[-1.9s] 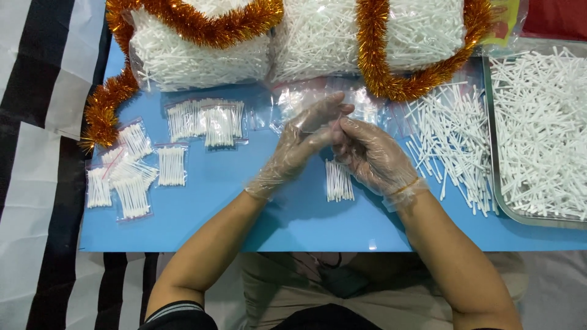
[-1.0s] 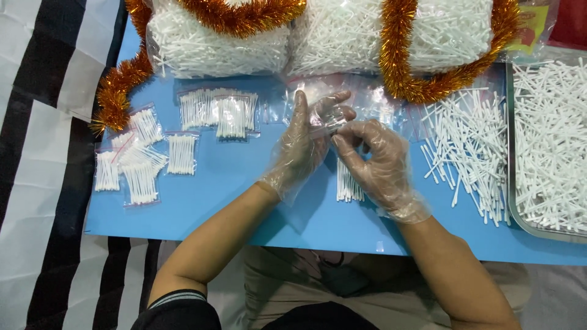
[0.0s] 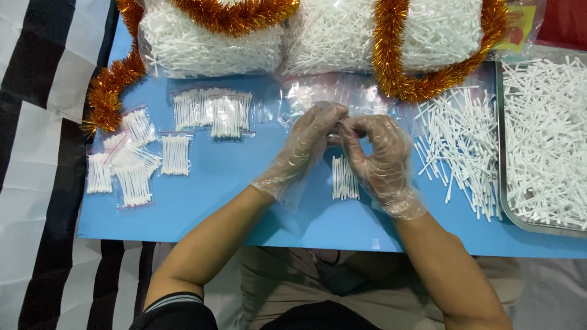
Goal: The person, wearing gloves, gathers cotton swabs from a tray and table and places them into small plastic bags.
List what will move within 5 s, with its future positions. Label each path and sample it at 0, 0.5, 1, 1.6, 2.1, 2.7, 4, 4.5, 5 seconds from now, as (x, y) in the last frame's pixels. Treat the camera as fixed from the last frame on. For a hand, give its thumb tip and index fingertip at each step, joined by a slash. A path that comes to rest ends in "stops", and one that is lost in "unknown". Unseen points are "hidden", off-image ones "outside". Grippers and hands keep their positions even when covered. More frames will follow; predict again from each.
small clear zip bag: (334, 121) (330, 105) (341, 115) (353, 113) (348, 105) (352, 103) (354, 108) stops
left hand: (331, 108)/(345, 107) (340, 112)/(338, 104) (343, 107)/(347, 101) (359, 130)/(356, 112) (344, 121)/(346, 109) (341, 119)/(347, 109) (343, 122)/(350, 111) (342, 122)/(350, 115) (342, 122)/(350, 119)

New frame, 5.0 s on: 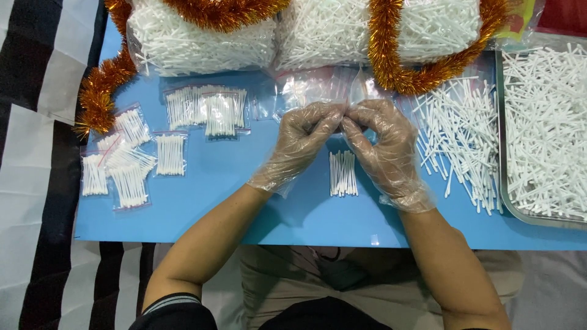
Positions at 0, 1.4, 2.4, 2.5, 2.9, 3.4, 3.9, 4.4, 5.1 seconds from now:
small clear zip bag: (353, 99) (349, 121) (323, 124) (317, 117) (332, 120) (338, 115) (332, 117) (332, 111) (337, 119)
left hand: (339, 115)/(348, 112) (342, 122)/(340, 132) (314, 89)/(332, 85) (310, 91)/(334, 91) (337, 95)/(338, 89) (354, 103)/(333, 84) (337, 88)/(329, 80) (338, 92)/(326, 76) (339, 90)/(344, 108)
right hand: (343, 118)/(344, 117) (363, 113)/(360, 108) (327, 123)/(349, 109) (324, 127)/(336, 112) (334, 122)/(336, 124) (339, 117)/(346, 122) (341, 122)/(347, 125) (335, 134)/(341, 132) (323, 167)/(336, 111)

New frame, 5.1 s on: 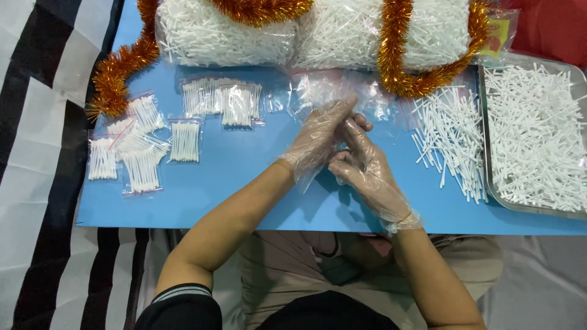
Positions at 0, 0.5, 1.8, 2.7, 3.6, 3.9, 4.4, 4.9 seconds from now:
small clear zip bag: (347, 123) (337, 121) (322, 128) (334, 140) (346, 133) (362, 126) (362, 128) (351, 125)
bunch of white cotton swabs: (351, 170) (351, 170) (358, 145) (349, 153) (359, 131) (368, 127) (367, 127) (351, 124)
left hand: (352, 97)/(352, 114) (329, 85)/(334, 105) (284, 96)/(316, 107) (303, 112)/(331, 121) (333, 127)/(355, 122) (316, 142)/(294, 117) (370, 145)/(355, 116) (368, 136)/(347, 112)
right hand: (333, 166)/(344, 116) (349, 164)/(361, 149) (356, 154)/(363, 153) (341, 145)/(356, 175) (342, 119)/(356, 150) (356, 125)/(375, 151) (354, 133)/(376, 151) (360, 111)/(367, 78)

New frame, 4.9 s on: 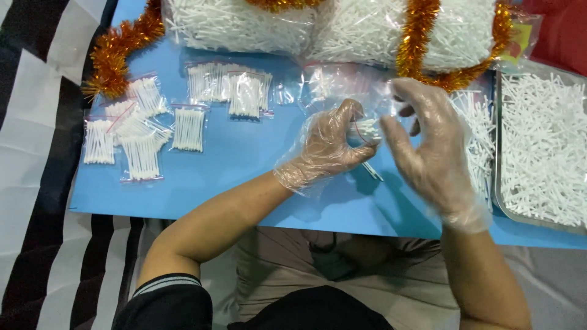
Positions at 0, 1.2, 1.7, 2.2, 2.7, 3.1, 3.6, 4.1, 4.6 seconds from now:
small clear zip bag: (364, 130) (357, 129) (366, 133) (350, 121) (347, 119) (351, 118) (365, 142) (365, 145) (366, 148)
bunch of white cotton swabs: (366, 129) (357, 129) (366, 133) (350, 121) (346, 119) (350, 118) (363, 142) (363, 145) (364, 147)
few white cotton swabs: (371, 171) (371, 171) (371, 171) (371, 171) (361, 151) (387, 146) (420, 131) (400, 139) (395, 142)
left hand: (381, 143)/(360, 116) (375, 140)/(354, 124) (372, 145)/(367, 143) (362, 119)/(360, 126) (357, 124)/(357, 129) (359, 126)/(357, 132) (368, 153)/(371, 152) (366, 157)/(366, 157) (369, 162)/(378, 157)
right hand: (380, 118)/(388, 84) (372, 127)/(367, 126) (389, 121)/(381, 122) (364, 173)/(378, 156) (378, 162)/(377, 165) (393, 160)/(394, 162) (435, 143)/(430, 134) (423, 144)/(416, 138) (396, 145)/(397, 138)

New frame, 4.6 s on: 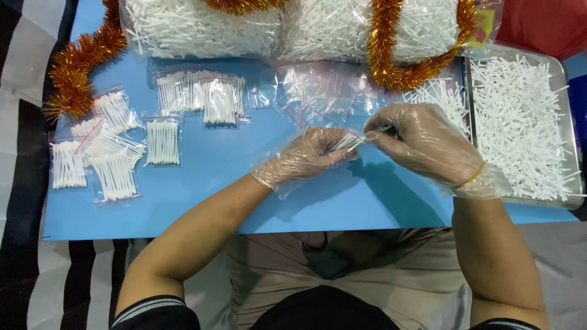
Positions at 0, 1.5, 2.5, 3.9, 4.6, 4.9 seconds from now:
small clear zip bag: (346, 143) (344, 137) (338, 136) (327, 104) (336, 108) (331, 107)
bunch of white cotton swabs: (343, 143) (341, 137) (338, 136) (327, 106) (336, 109) (331, 108)
few white cotton swabs: (369, 137) (372, 118) hidden hidden hidden hidden
left hand: (349, 157)/(358, 151) (351, 148)/(359, 142) (356, 149)/(352, 129) (329, 117)/(323, 118) (336, 116)/(328, 123) (339, 117)/(331, 116)
right hand: (373, 138)/(373, 131) (366, 126)/(369, 89) (345, 146)/(346, 115) (332, 117)/(333, 123) (335, 122)/(338, 125) (335, 117)/(337, 130)

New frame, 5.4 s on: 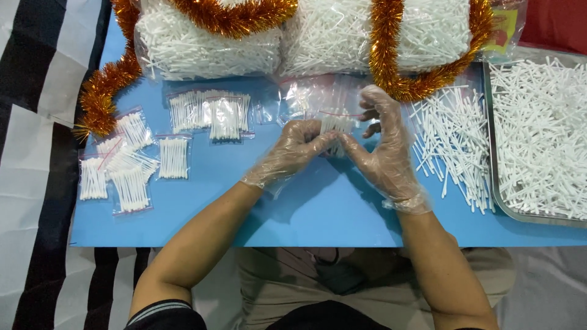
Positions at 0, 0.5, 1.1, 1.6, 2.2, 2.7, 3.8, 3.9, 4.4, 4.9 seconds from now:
small clear zip bag: (337, 133) (340, 144) (341, 146) (338, 146) (334, 141) (333, 141) (338, 143) (337, 139) (335, 128) (331, 130)
bunch of white cotton swabs: (337, 134) (340, 146) (341, 147) (338, 147) (334, 142) (333, 142) (338, 144) (337, 141) (335, 129) (331, 131)
left hand: (332, 135)/(331, 142) (342, 143)/(336, 154) (343, 142)/(334, 155) (342, 142)/(331, 156) (333, 136)/(329, 150) (335, 135)/(333, 150) (339, 140)/(333, 158) (338, 135)/(334, 152) (335, 130)/(337, 122) (334, 133)/(334, 120)
right hand: (337, 131)/(362, 93) (341, 133)/(355, 123) (336, 141)/(342, 114) (336, 141)/(343, 120) (338, 136)/(349, 125) (347, 131)/(352, 131) (344, 136)/(350, 124) (347, 132)/(356, 125) (329, 140)/(341, 133) (333, 131)/(340, 143)

